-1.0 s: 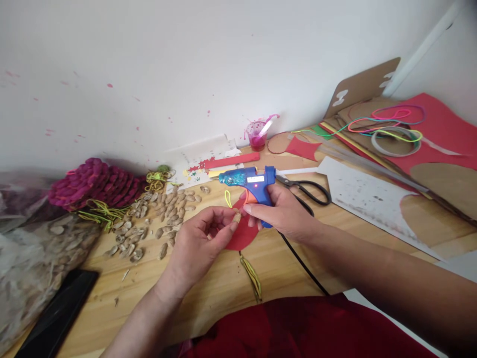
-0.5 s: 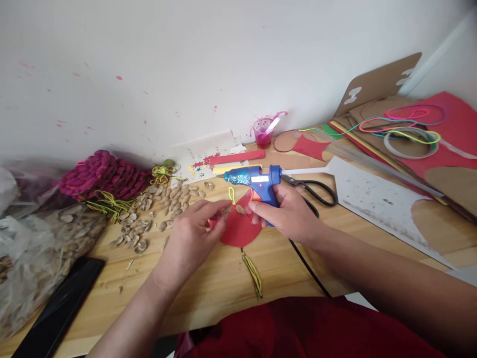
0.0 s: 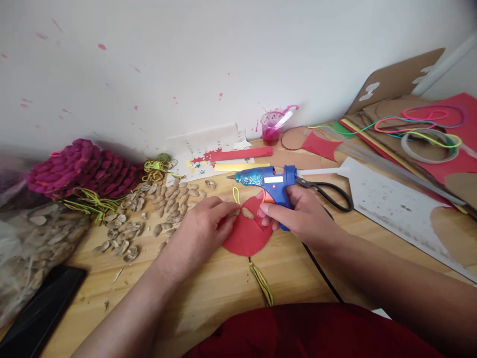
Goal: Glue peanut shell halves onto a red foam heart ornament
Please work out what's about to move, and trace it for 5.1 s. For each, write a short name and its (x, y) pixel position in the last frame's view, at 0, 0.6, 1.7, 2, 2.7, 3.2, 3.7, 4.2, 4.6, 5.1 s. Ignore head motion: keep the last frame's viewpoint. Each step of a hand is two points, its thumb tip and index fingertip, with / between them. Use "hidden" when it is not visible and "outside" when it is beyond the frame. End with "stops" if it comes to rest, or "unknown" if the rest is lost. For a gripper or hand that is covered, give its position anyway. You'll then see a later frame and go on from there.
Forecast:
blue hot glue gun: (274, 185) (270, 186) (274, 184) (273, 181) (272, 180) (277, 180) (287, 197) (311, 226) (306, 234) (304, 235)
left hand: (233, 216)/(243, 209) (232, 217)/(241, 211) (141, 210)/(150, 213) (144, 211)/(156, 208) (136, 196)/(142, 188) (143, 193)/(154, 184) (152, 192)/(156, 184) (150, 194)/(159, 179) (154, 195)/(166, 186) (154, 195)/(167, 183)
right hand: (259, 206)/(262, 205) (257, 207)/(260, 208) (256, 203)/(273, 208) (257, 200)/(273, 206) (256, 201)/(272, 206) (260, 199)/(273, 199) (267, 215)/(276, 205) (284, 239)/(296, 231) (278, 244)/(294, 241) (277, 244)/(294, 240)

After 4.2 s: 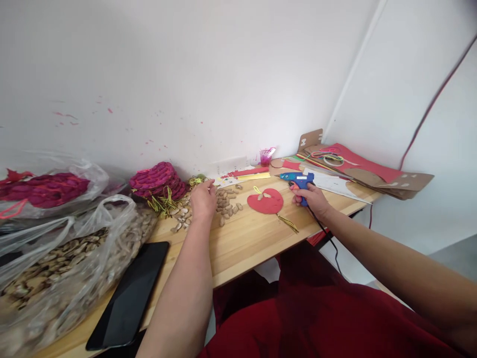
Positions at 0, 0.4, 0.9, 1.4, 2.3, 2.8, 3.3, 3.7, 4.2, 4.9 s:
left hand: (212, 188)/(214, 181) (216, 188)/(219, 184) (215, 188)/(220, 183) (215, 188)/(219, 182) (218, 189)/(220, 184) (218, 189)/(220, 184) (215, 190)/(219, 185) (212, 193)/(218, 185) (215, 186)/(218, 186) (165, 192)/(153, 192)

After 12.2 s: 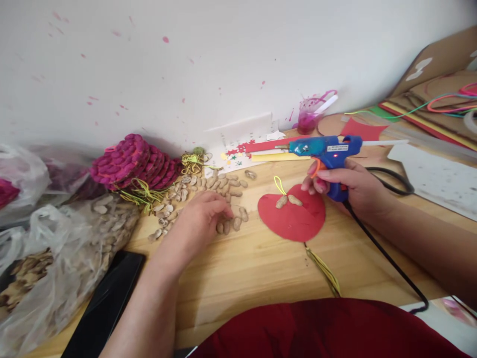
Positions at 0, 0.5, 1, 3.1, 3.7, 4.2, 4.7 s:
peanut shell half: hidden hidden hidden hidden hidden (227, 186) (248, 194)
left hand: (216, 210)/(230, 217) (226, 215)/(229, 213) (225, 217)/(231, 210) unknown
right hand: (317, 173)/(314, 172) (314, 179)/(313, 180) (316, 177)/(313, 177) (316, 178)/(314, 177) (316, 178)/(314, 179) (317, 178)/(319, 181) (318, 178)/(321, 180)

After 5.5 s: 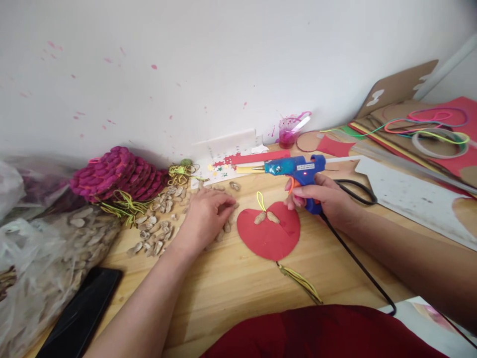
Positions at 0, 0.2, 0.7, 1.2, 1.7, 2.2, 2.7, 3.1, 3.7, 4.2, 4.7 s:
long peanut shell half: hidden hidden hidden hidden hidden hidden hidden (196, 204) (272, 231) (274, 226) (276, 229)
left hand: (232, 206)/(235, 204) (232, 207)/(235, 198) (229, 209)/(234, 204) (183, 196)/(189, 193) (189, 209)/(200, 201) (188, 208)/(199, 202) (192, 208)/(199, 201) (192, 208)/(199, 200) (270, 234)/(271, 234) (273, 231)/(269, 226) (268, 212)/(272, 212)

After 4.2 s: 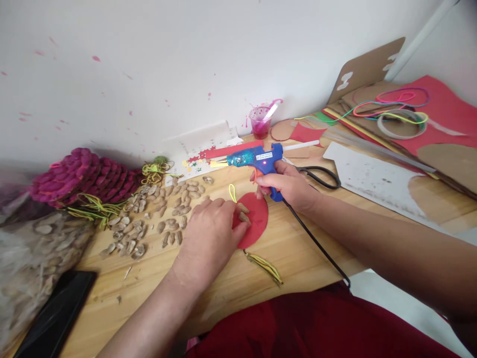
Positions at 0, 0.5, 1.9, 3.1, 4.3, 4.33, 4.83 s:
left hand: (242, 221)/(239, 217) (238, 204)/(243, 203) (226, 212)/(230, 205) (164, 194)/(173, 186) (132, 195)/(145, 187) (131, 194)/(143, 187) (144, 187)/(159, 181)
right hand: (255, 180)/(258, 180) (255, 181)/(259, 180) (255, 183)/(255, 182) (252, 178)/(256, 179) (254, 178)/(264, 187) stops

